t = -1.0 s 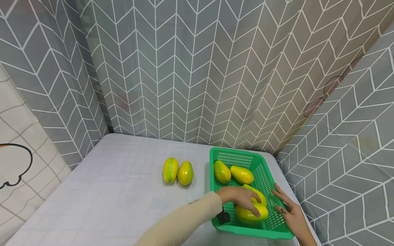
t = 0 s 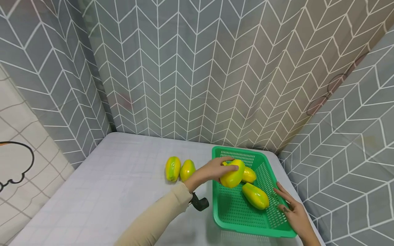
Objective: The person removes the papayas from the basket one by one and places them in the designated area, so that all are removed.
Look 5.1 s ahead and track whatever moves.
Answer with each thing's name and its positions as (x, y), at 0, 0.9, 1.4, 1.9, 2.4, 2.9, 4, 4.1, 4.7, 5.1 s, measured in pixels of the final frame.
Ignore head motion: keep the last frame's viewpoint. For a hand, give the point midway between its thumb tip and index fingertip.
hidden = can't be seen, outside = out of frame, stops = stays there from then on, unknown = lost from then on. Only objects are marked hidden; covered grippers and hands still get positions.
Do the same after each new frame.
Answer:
yellow-green papaya: (233, 174) (196, 164) (179, 162) (163, 160) (154, 166) (155, 169) stops
left hand: (237, 165) (198, 154) (178, 152) (161, 152) (152, 158) (153, 162) (155, 162) (154, 162) (151, 158) (154, 154)

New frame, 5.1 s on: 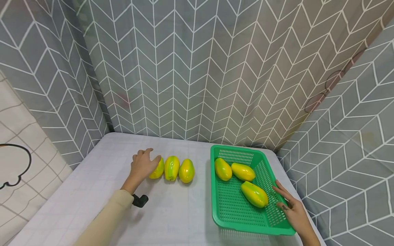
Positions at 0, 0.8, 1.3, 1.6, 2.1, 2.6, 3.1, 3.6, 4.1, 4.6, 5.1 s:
yellow-green papaya: (254, 195) (254, 195) (254, 195) (254, 195) (254, 195) (254, 195) (254, 195) (249, 207) (252, 211) (251, 214) (252, 217)
green plastic basket: (246, 191) (246, 191) (246, 191) (245, 197) (243, 198) (241, 199) stops
left hand: (153, 154) (184, 152) (212, 158) (233, 164) (250, 175) (255, 182) (254, 191) (257, 203) (259, 213) (258, 216) (260, 217)
right hand: (274, 195) (273, 197) (273, 199) (273, 201) (272, 202) (269, 203) stops

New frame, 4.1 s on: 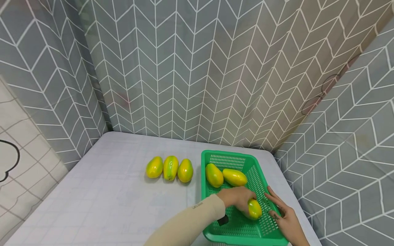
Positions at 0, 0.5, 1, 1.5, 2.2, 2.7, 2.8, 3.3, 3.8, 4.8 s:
yellow-green papaya: (252, 208) (251, 211) (251, 212) (248, 203) (221, 176) (204, 170) (200, 171) (192, 174) (188, 180) (184, 193)
left hand: (256, 212) (256, 216) (258, 216) (255, 201) (225, 167) (206, 162) (203, 162) (192, 165) (186, 171) (183, 185)

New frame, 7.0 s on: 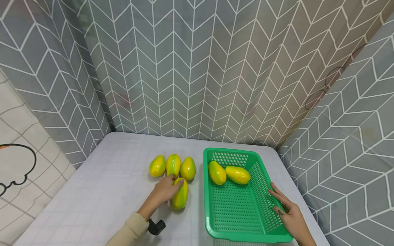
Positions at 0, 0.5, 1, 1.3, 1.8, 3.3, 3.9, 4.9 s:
yellow-green papaya: (238, 175) (238, 175) (238, 175) (238, 175) (238, 175) (238, 175) (244, 176) (248, 191)
left hand: (177, 181) (179, 169) (193, 160) (204, 158) (223, 155) (246, 170) (246, 176) (249, 195)

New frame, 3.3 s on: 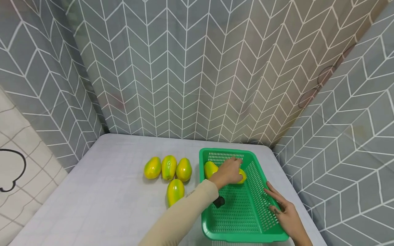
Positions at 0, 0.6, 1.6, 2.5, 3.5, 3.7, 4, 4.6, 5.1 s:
yellow-green papaya: (239, 176) (240, 176) (244, 191) (241, 186) (233, 176) (229, 174) (223, 171) (209, 170) (195, 172)
left hand: (242, 170) (242, 175) (245, 195) (244, 189) (237, 176) (233, 172) (228, 166) (212, 161) (197, 164)

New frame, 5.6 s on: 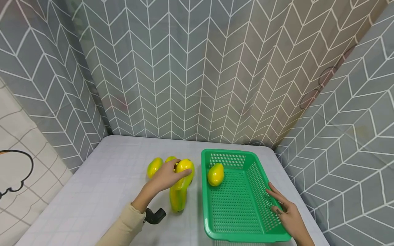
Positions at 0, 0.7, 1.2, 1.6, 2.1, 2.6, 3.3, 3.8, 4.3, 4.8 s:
yellow-green papaya: (183, 174) (166, 184) (163, 189) (162, 192) stops
left hand: (183, 166) (165, 175) (161, 180) (162, 183) (164, 185) (164, 186) (160, 185) (162, 185) (161, 184) (156, 183)

